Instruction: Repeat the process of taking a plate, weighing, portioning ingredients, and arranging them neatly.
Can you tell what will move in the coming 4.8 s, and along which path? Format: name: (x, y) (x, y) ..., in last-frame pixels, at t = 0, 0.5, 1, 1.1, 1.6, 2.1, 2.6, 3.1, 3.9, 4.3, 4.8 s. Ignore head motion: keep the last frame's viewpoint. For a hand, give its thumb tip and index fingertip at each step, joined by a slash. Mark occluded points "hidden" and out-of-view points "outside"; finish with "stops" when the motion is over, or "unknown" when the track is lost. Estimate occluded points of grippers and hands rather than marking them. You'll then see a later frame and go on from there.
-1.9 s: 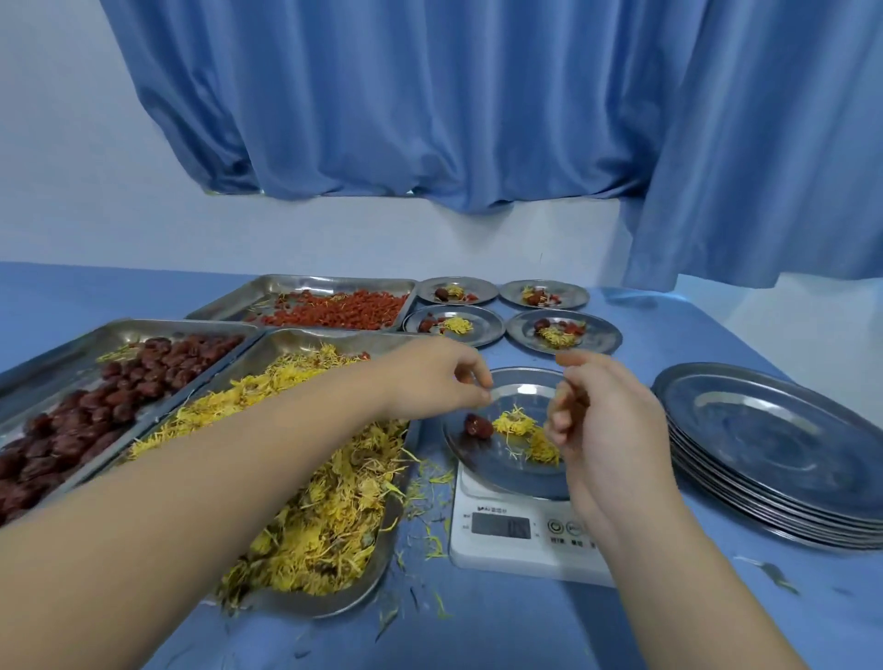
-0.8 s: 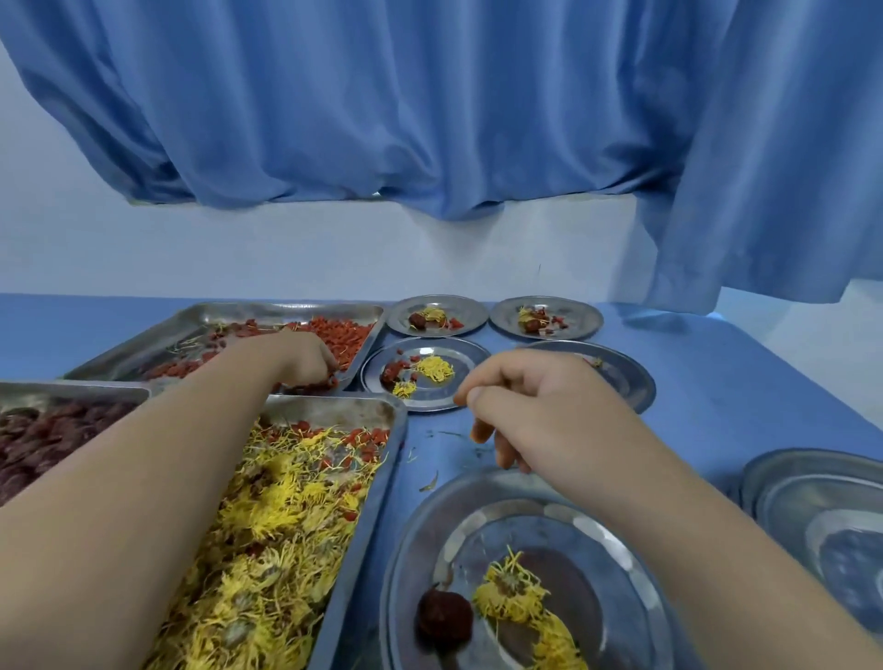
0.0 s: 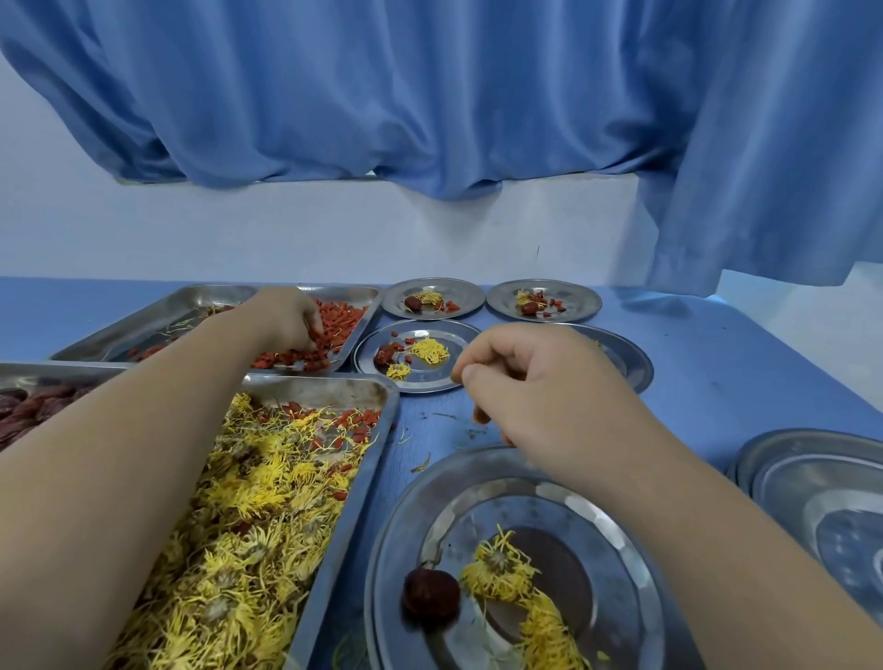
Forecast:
pinch of red goji berries: hidden hidden (307, 324) (312, 320) (458, 379) (522, 524) stops
left hand: (309, 347)/(316, 340) (303, 340)/(317, 338) (305, 334)/(317, 330) (310, 330)/(320, 325) (459, 387)/(483, 383) (572, 498)/(606, 477) (559, 476)/(595, 464) (407, 342)/(423, 320) (310, 335)/(309, 335) (312, 326)/(315, 327) (312, 319)/(305, 320)
right hand: (472, 370)/(455, 390) (474, 366)/(456, 390) (480, 368)/(466, 391) (487, 358)/(471, 380) (576, 272)/(552, 284) (588, 266)/(558, 283) (592, 270)/(562, 287) (579, 281)/(554, 301) (515, 353)/(502, 376) (513, 360)/(504, 382) (513, 365)/(507, 392)

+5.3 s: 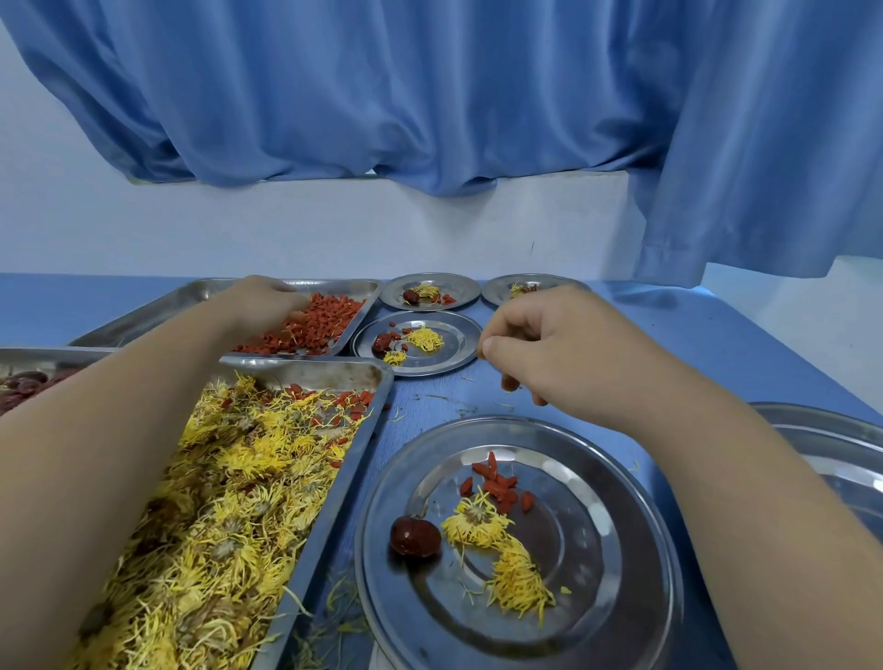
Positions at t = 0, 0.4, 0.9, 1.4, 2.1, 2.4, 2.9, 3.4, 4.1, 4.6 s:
round steel plate: (517, 544) (517, 544) (517, 544) (517, 544) (534, 510) (635, 423) (789, 339) (723, 333) (653, 298) (639, 288)
pinch of red goji berries: (497, 486) (497, 486) (497, 486) (497, 486) (517, 455) (605, 380) (775, 321) (723, 327) (669, 293) (650, 287)
left hand: (311, 295)/(304, 296) (307, 282)/(309, 296) (369, 349)/(394, 356) (322, 421)/(347, 410) (351, 445)/(385, 418) (474, 313)/(494, 295) (526, 216)/(576, 220) (501, 215)/(563, 213) (500, 229)/(558, 222) (510, 236)/(563, 228)
right hand: (488, 340)/(485, 366) (486, 341)/(483, 365) (507, 423)/(499, 427) (663, 566)/(689, 593) (684, 548)/(686, 542) (798, 470)/(800, 453) outside (783, 345)/(784, 343) (676, 305)/(678, 299) (659, 293)/(657, 288)

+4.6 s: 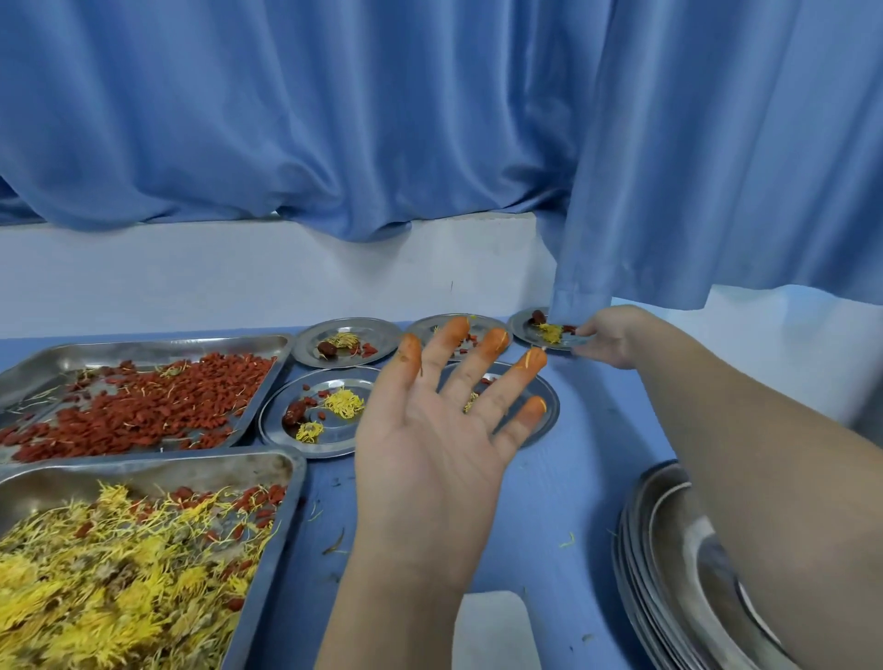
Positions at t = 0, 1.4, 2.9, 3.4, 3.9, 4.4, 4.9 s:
round steel plate: (724, 573) outside outside stops
left hand: (427, 338)/(483, 315) outside outside outside outside outside outside
right hand: (576, 337)/(573, 331) outside outside outside outside outside outside

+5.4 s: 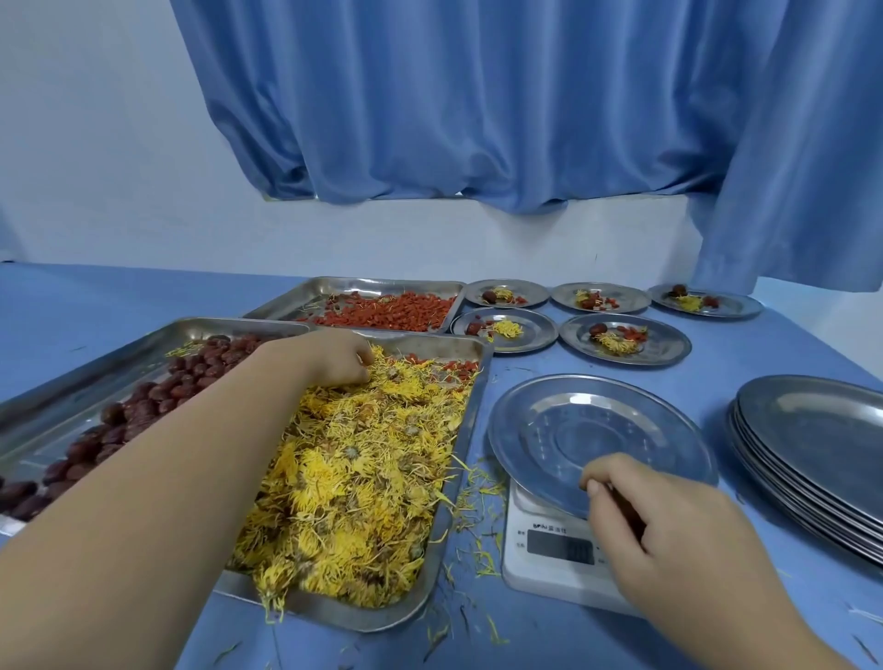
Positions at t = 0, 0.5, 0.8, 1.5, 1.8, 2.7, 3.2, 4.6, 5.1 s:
yellow dried chrysanthemum: (370, 362) (357, 319) (387, 316) (592, 431) (597, 445) stops
dried red date: hidden hidden hidden hidden hidden hidden (236, 372) (553, 408) (553, 408)
left hand: (369, 373)/(374, 360) (363, 324)/(354, 331) (396, 318)/(385, 336) (605, 426)/(605, 413) (573, 377)/(578, 369) (215, 374)/(244, 358) (227, 387)/(246, 377) (498, 317)/(508, 322) (409, 303)/(412, 305)
right hand: (595, 498)/(593, 510) (592, 497)/(592, 514) (608, 491)/(604, 509) (683, 446)/(659, 453) (656, 455)/(639, 466) (441, 470)/(422, 466) (443, 467)/(428, 469) (590, 316)/(570, 308) (568, 291)/(551, 288)

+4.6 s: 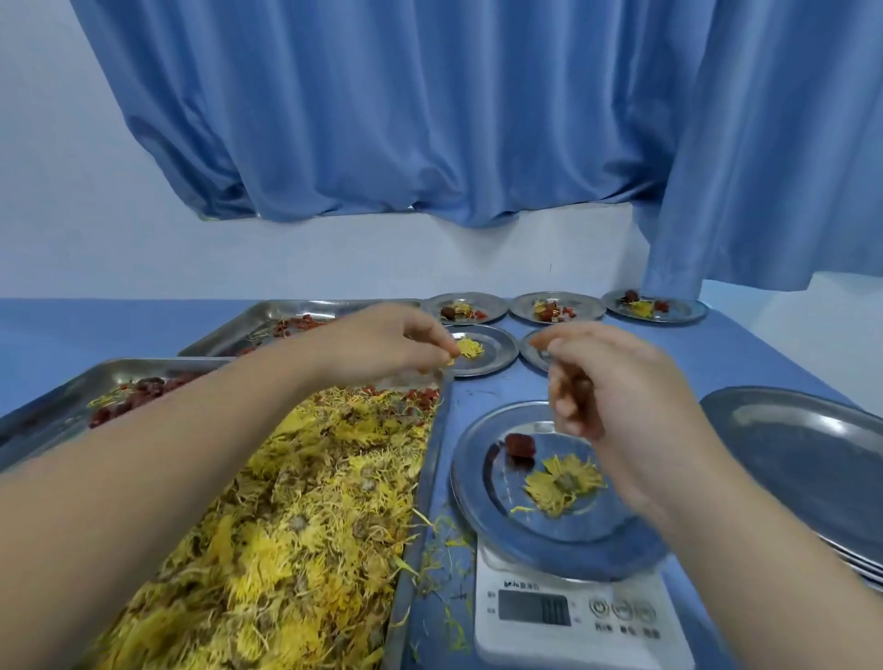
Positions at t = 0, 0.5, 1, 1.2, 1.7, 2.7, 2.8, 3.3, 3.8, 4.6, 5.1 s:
pinch of red goji berries: hidden hidden hidden hidden hidden (369, 332) (368, 331) (441, 341) (563, 412) (574, 438) (577, 447)
left hand: (453, 352)/(463, 356) (361, 329)/(366, 331) (377, 351)/(384, 363) (369, 351)/(389, 362) (367, 343)/(381, 343) (358, 343)/(372, 339) (360, 342)/(372, 338) (435, 339)/(439, 330) (570, 409)/(593, 391) (561, 395)/(578, 385) (554, 382)/(573, 380)
right hand: (546, 353)/(525, 350) (524, 319)/(505, 318) (516, 318)/(496, 312) (519, 320)/(500, 325) (516, 326)/(500, 331) (528, 326)/(511, 333) (528, 326)/(511, 333) (559, 290)/(541, 294) (590, 260)/(568, 264) (620, 318)/(622, 331) (664, 419)/(665, 429)

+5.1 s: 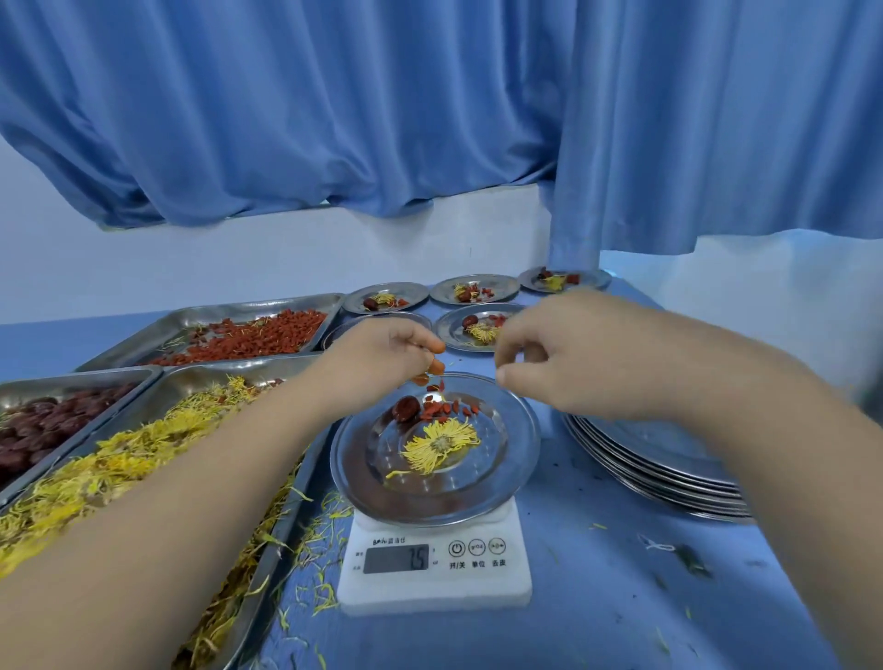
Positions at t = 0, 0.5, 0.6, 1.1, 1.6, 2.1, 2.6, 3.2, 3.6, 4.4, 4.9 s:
round steel plate: (436, 445) (436, 445) (436, 445) (448, 444) (460, 398) (556, 285) (623, 301) (600, 307) (595, 315) stops
round steel plate: (662, 435) (662, 435) (662, 435) (662, 435) (662, 435) (662, 435) (662, 435) (662, 435) (662, 435) (662, 435) (678, 391)
yellow dried chrysanthemum: (440, 445) (440, 445) (440, 445) (441, 446) (453, 400) (554, 290) (619, 305) (601, 310) (596, 318) stops
dried red date: (406, 410) (406, 410) (406, 410) (409, 413) (414, 376) (522, 277) (594, 296) (585, 303) stops
pinch of red goji berries: (447, 409) (447, 409) (447, 409) (443, 416) (451, 372) (553, 276) (620, 294) (606, 301) (602, 306) stops
left hand: (428, 352)/(445, 348) (411, 345)/(427, 334) (391, 355)/(409, 343) (361, 375)/(380, 366) (305, 371)/(358, 350) (330, 366)/(397, 339) (361, 368)/(428, 347) (376, 373)/(444, 341) (384, 371)/(444, 350) (359, 379)/(408, 366) (323, 385)/(368, 365)
right hand: (494, 369)/(502, 379) (527, 457)/(532, 459) (527, 456)/(538, 459) (516, 453)/(533, 458) (536, 403)/(551, 401) (630, 285)/(644, 278) (691, 313)/(689, 309) (646, 317)/(643, 303) (624, 296)/(629, 286) (643, 459)/(632, 435) (676, 429)/(647, 426)

